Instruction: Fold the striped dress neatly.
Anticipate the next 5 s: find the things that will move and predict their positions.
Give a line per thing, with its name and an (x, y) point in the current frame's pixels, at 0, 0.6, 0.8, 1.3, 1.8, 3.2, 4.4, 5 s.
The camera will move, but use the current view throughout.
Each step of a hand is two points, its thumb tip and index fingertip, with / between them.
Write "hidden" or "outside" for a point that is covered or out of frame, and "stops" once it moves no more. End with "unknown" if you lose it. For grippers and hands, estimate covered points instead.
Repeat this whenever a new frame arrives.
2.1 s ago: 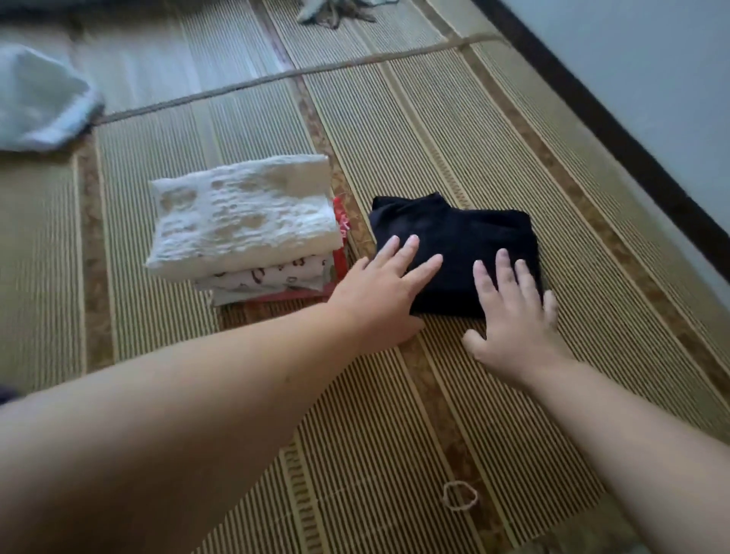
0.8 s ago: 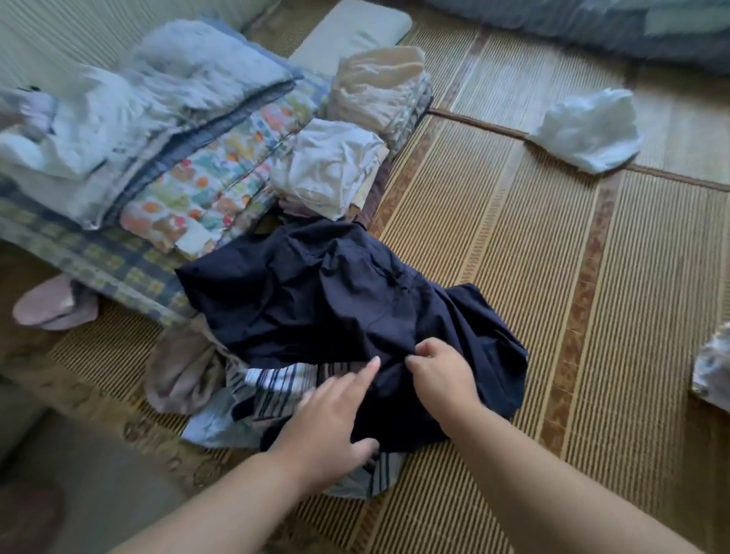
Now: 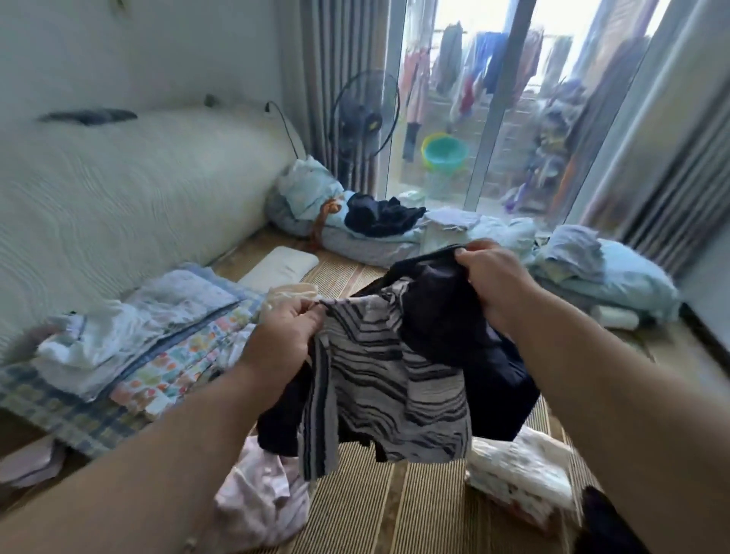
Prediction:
striped dress with navy skirt: (405, 366) (400, 353) (335, 381) (304, 328) (324, 294) (245, 281) (301, 346) (355, 385)
left hand: (331, 300)/(335, 315) (334, 181)/(362, 156) (358, 219)/(383, 204) (368, 209)/(389, 175) (338, 92)/(347, 73) (189, 160)/(207, 123) (249, 250)/(275, 237) (331, 322)/(332, 311)
right hand: (449, 250)/(444, 252) (475, 175)/(477, 194) (316, 297)/(342, 319) (370, 147)/(379, 145) (372, 363)/(376, 351) (484, 85)/(499, 101) (424, 279)/(433, 292) (442, 344)/(438, 348)

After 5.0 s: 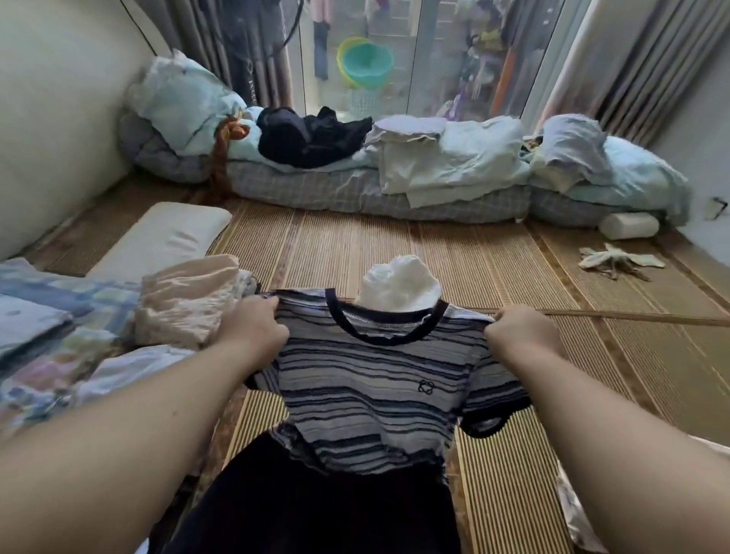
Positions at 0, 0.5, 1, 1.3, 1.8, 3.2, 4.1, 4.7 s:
striped dress with navy skirt: (354, 440) (359, 434) (359, 434) (371, 427) (377, 413) (367, 429) (367, 429) (368, 435)
left hand: (277, 330)/(274, 305) (357, 349)/(341, 310) (364, 410)/(354, 367) (362, 415)/(351, 366) (364, 417)/(351, 367) (334, 353)/(326, 340) (341, 389)/(350, 358) (304, 348)/(307, 347)
right hand: (502, 328)/(495, 335) (403, 354)/(425, 316) (372, 383)/(388, 352) (437, 357)/(446, 360) (436, 343)/(427, 341) (368, 384)/(388, 351) stops

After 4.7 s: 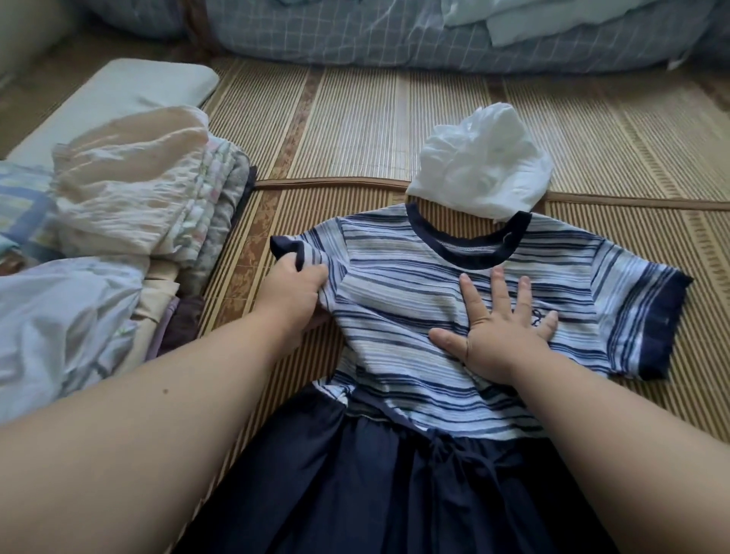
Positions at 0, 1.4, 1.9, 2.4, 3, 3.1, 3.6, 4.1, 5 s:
striped dress with navy skirt: (433, 411) outside outside outside outside outside outside outside outside
left hand: (324, 265)/(329, 263) outside outside outside (335, 393)/(320, 390) (328, 383)/(302, 376) (446, 391)/(419, 344) (409, 334)/(415, 326) (376, 228)/(398, 230)
right hand: (427, 329)/(461, 275) outside unknown

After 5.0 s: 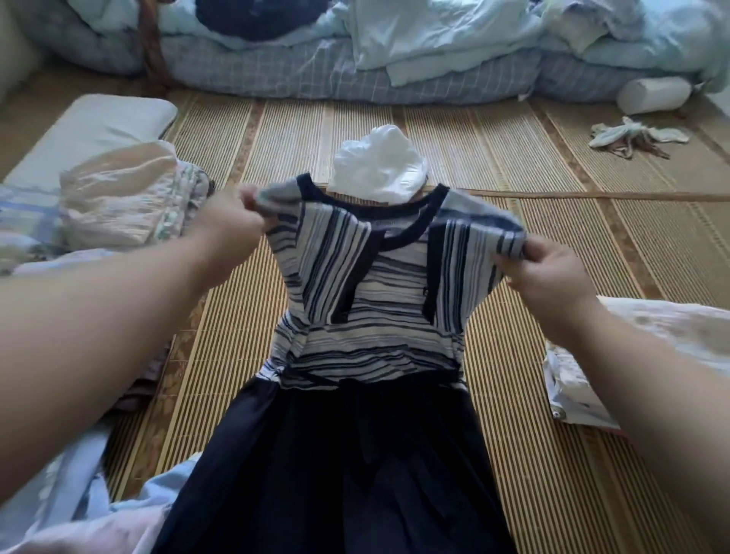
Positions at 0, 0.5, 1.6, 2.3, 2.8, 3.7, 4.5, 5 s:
striped dress with navy skirt: (365, 383) (355, 522) (350, 519) (338, 522) hidden hidden (359, 418) (356, 443)
left hand: (278, 212)/(290, 213) (218, 529)/(243, 514) (299, 394)/(288, 391) outside unknown
right hand: (493, 246)/(483, 250) (490, 514)/(453, 512) (434, 404)/(436, 390) outside unknown

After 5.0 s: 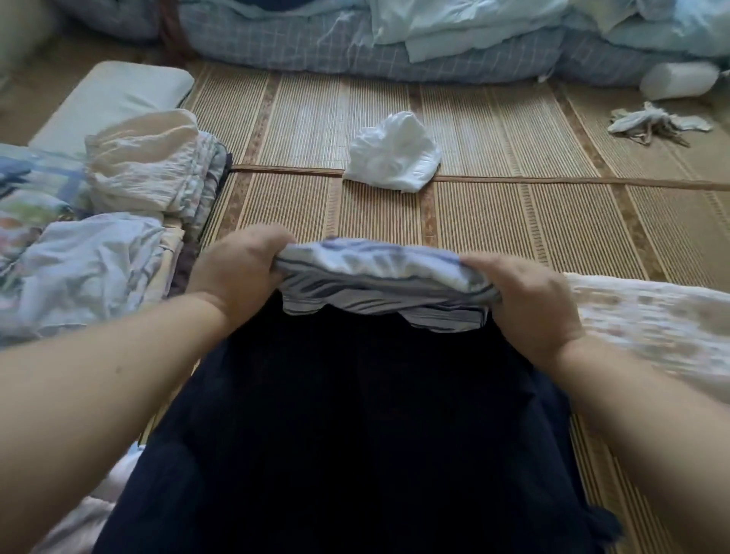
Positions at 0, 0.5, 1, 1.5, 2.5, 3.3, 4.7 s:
striped dress with navy skirt: (365, 400) (368, 523) outside (376, 553) (384, 419) (368, 387) (365, 427)
left hand: (289, 263)/(290, 255) outside outside (365, 547)/(353, 436) (432, 500)/(353, 458) (331, 248)/(329, 240) (348, 509)/(335, 421)
right hand: (491, 279)/(466, 249) outside/(487, 527) outside/(464, 543) (391, 518)/(427, 431) (392, 416)/(408, 370) (418, 265)/(409, 252) (348, 506)/(367, 437)

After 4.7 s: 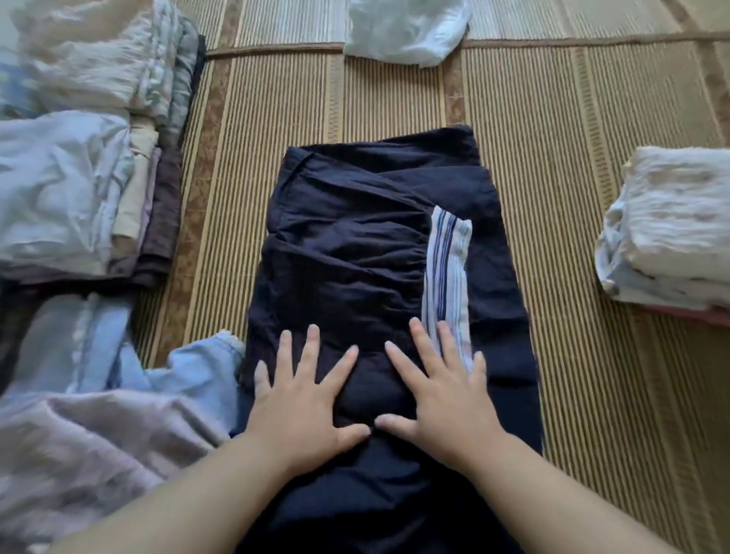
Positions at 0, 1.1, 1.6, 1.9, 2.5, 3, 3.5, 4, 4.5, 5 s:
striped dress with navy skirt: (388, 343) (423, 329) (426, 325) (435, 339) (431, 308) (427, 308) (427, 308) (467, 395) (475, 380) (471, 347)
left hand: (373, 424)/(354, 338) (318, 510)/(331, 499) (329, 503)/(375, 426) (338, 532)/(370, 522) (341, 291)/(343, 275) (391, 412)/(380, 326) (403, 460)/(392, 365) (368, 496)/(384, 467) (370, 313)/(376, 308) (432, 388)/(432, 310)
right hand: (374, 421)/(389, 353) (415, 528)/(434, 429) (589, 532)/(536, 458) (638, 551)/outside (479, 353)/(504, 287) (426, 402)/(441, 317) (464, 459)/(466, 369) (541, 533)/(532, 524) (533, 279)/(528, 273) (434, 370)/(450, 300)

